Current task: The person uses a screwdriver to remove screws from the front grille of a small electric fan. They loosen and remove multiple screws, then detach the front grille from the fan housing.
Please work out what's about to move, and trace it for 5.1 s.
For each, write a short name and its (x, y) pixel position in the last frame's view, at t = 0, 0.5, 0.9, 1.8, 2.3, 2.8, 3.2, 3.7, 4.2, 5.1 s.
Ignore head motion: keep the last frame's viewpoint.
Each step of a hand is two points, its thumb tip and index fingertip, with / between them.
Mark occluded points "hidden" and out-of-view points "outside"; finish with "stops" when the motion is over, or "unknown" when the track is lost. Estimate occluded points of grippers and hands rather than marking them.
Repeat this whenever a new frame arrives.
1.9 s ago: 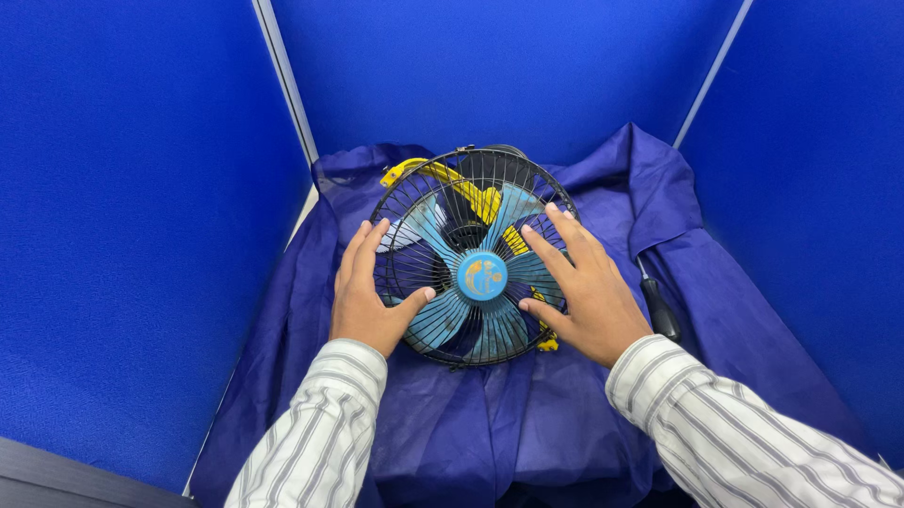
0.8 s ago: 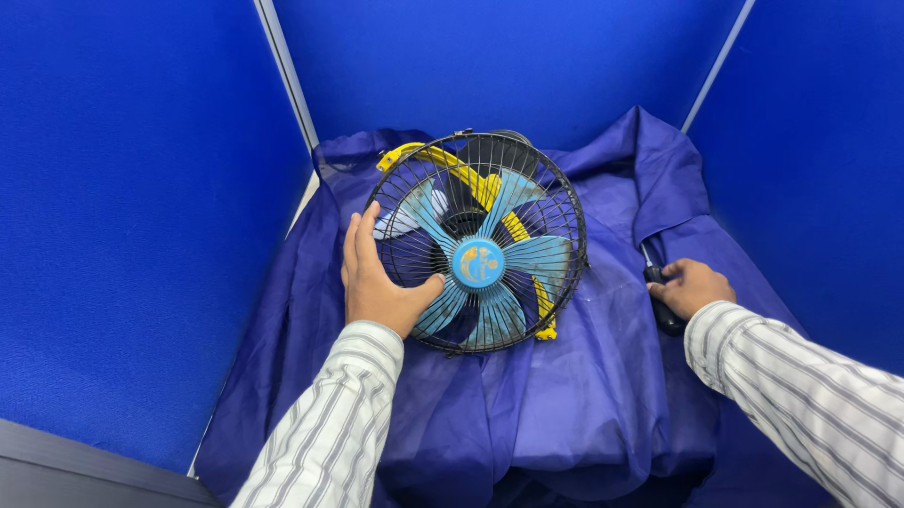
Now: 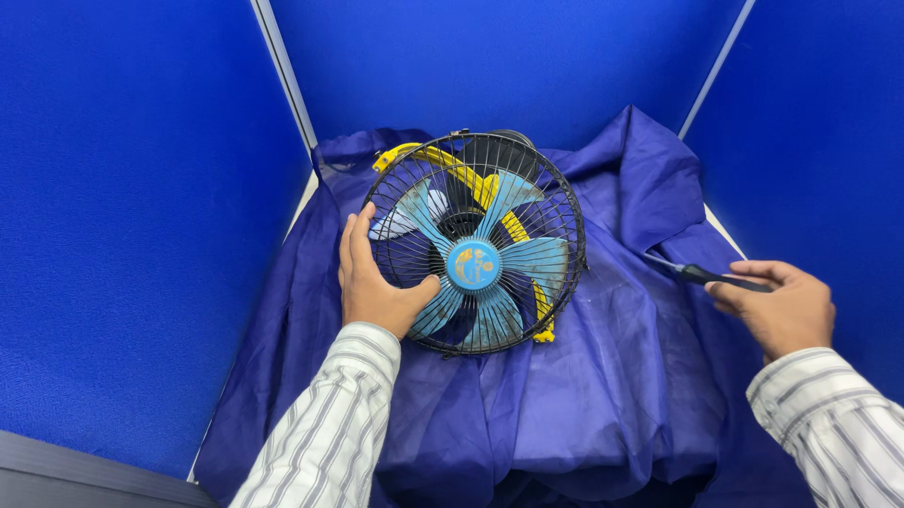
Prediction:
small electric fan with blue blades: (473, 243) (477, 244) (482, 246) (527, 248) stops
black-handled screwdriver: (702, 275) (795, 229) (757, 171) (602, 170) (582, 176) (577, 178) (561, 194) (543, 217) (539, 223) (548, 222)
left hand: (434, 281)/(367, 204) (436, 282)/(370, 206) (454, 289)/(356, 214) (515, 293)/(440, 230) (515, 295)/(445, 233) (515, 295)/(445, 233) (513, 293)/(447, 229) (511, 288)/(449, 229) stops
right hand: (714, 289)/(730, 268) (818, 212)/(850, 200) (750, 151)/(816, 88) (601, 181)/(683, 124) (584, 187)/(654, 139) (583, 191)/(652, 144) (567, 216)/(629, 176) (538, 223)/(566, 193) (554, 252)/(563, 209) (559, 242)/(591, 207)

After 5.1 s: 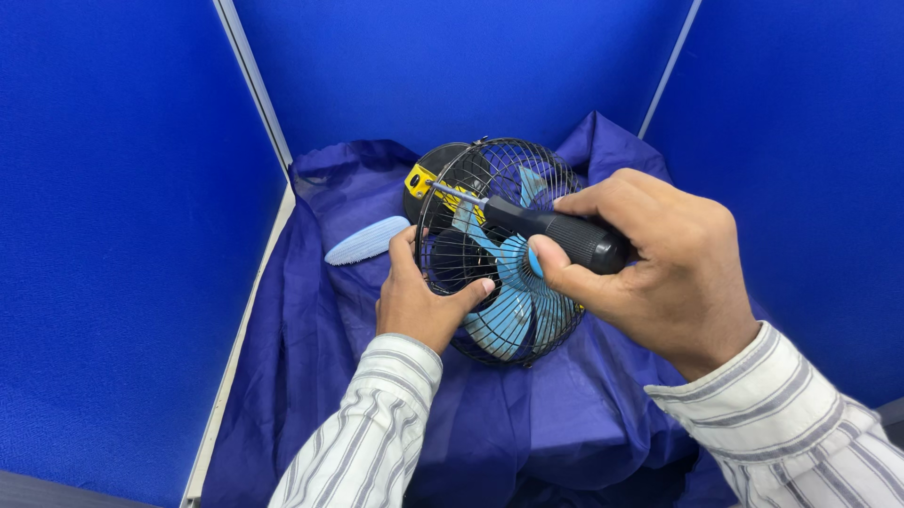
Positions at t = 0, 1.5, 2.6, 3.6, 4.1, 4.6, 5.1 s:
black-handled screwdriver: (528, 222) (509, 235) (515, 230) (517, 213) (514, 229) stops
right hand: (537, 242)/(565, 206) (519, 269)/(554, 244) (531, 286)/(532, 222) (553, 230)/(539, 188) (551, 276)/(537, 208) (521, 268)/(526, 210) (534, 256)/(539, 204)

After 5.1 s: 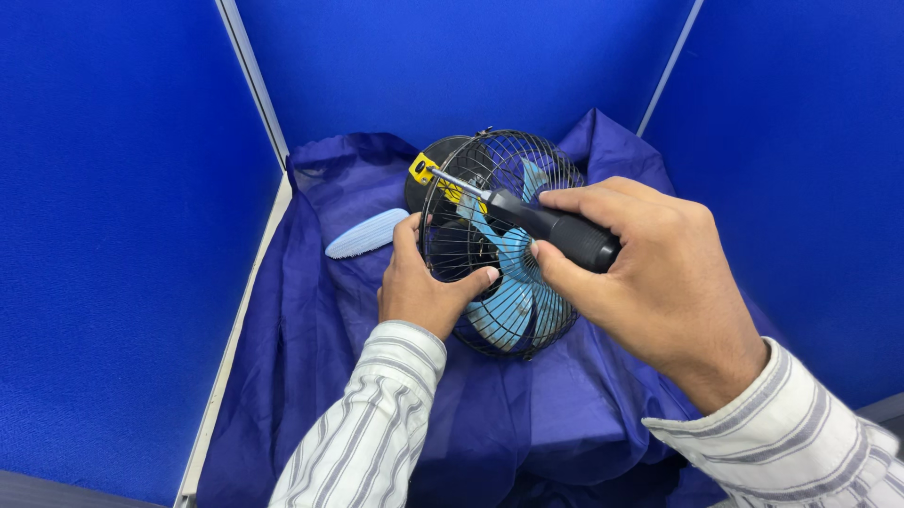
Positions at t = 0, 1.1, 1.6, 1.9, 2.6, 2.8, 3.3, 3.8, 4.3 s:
right hand: (540, 247)/(546, 195) (566, 225)/(560, 190) (548, 242)/(544, 193) (549, 254)/(530, 211) (568, 270)/(537, 233) (585, 276)/(543, 247) (562, 251)/(561, 199) (564, 260)/(539, 213) (548, 267)/(526, 211)

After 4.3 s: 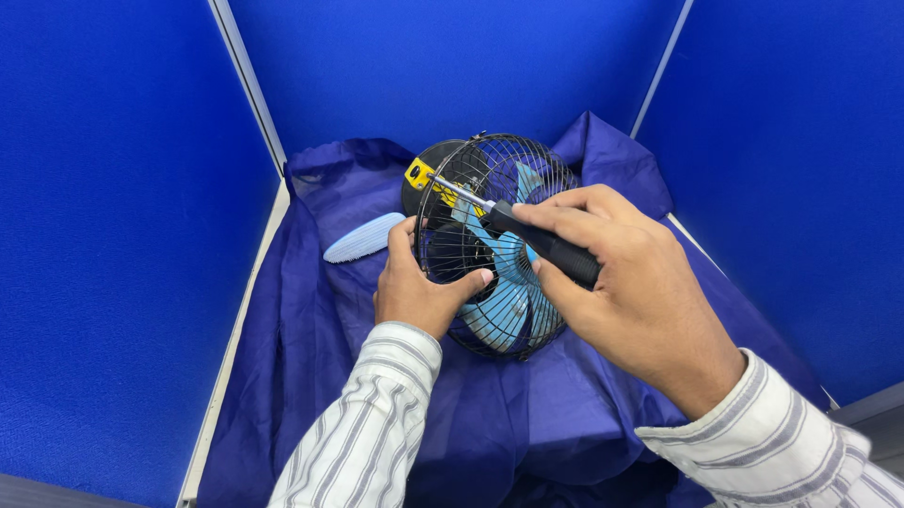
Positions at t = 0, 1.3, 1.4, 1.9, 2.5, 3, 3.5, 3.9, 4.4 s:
black-handled screwdriver: (516, 226) (524, 210) (523, 210) (523, 209) (533, 209) (537, 218) (516, 193) (492, 211) (424, 160)
right hand: (541, 266)/(519, 212) (560, 246)/(549, 187) (556, 248)/(545, 189) (545, 230)/(543, 193) (559, 241)/(554, 192) (563, 243)/(555, 202) (535, 195)/(537, 165) (511, 248)/(526, 230) (432, 191)/(443, 173)

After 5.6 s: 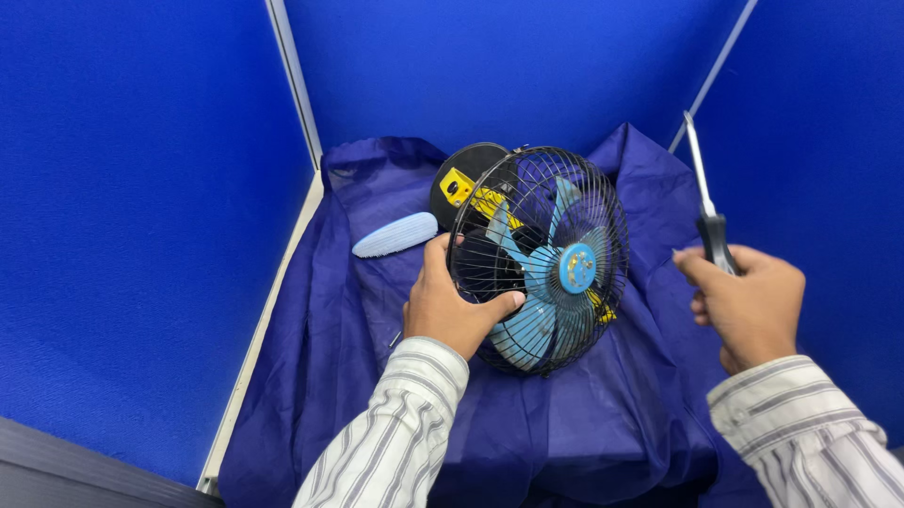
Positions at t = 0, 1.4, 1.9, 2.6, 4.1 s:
black-handled screwdriver: (712, 230) (574, 248) (568, 245) (564, 243) (542, 243)
right hand: (680, 257)/(685, 262) (599, 277)/(582, 238) (584, 268)/(575, 233) (589, 268)/(575, 238) (564, 266)/(562, 230)

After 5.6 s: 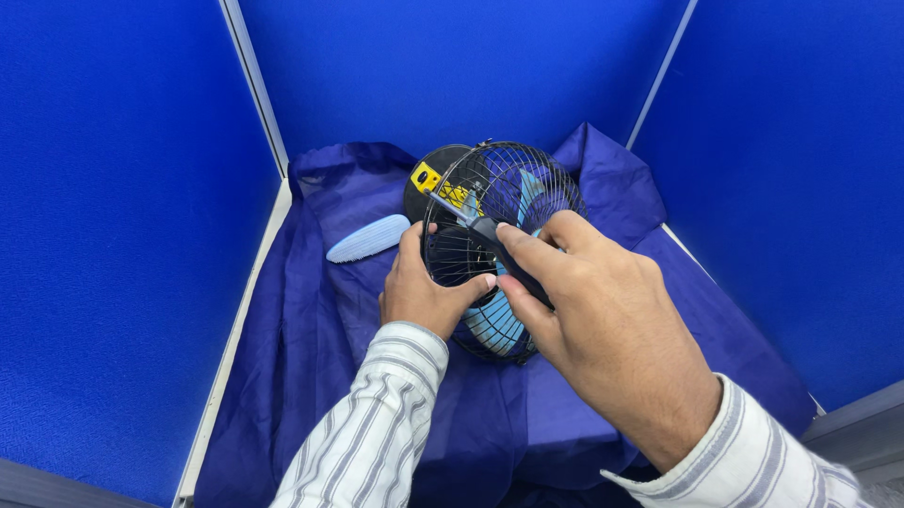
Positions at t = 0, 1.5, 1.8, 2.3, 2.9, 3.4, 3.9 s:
right hand: (503, 281)/(505, 231) (503, 269)/(515, 220) (505, 277)/(516, 243) (507, 278)/(500, 233) (523, 269)/(543, 253) (521, 270)/(509, 215) (499, 269)/(512, 243)

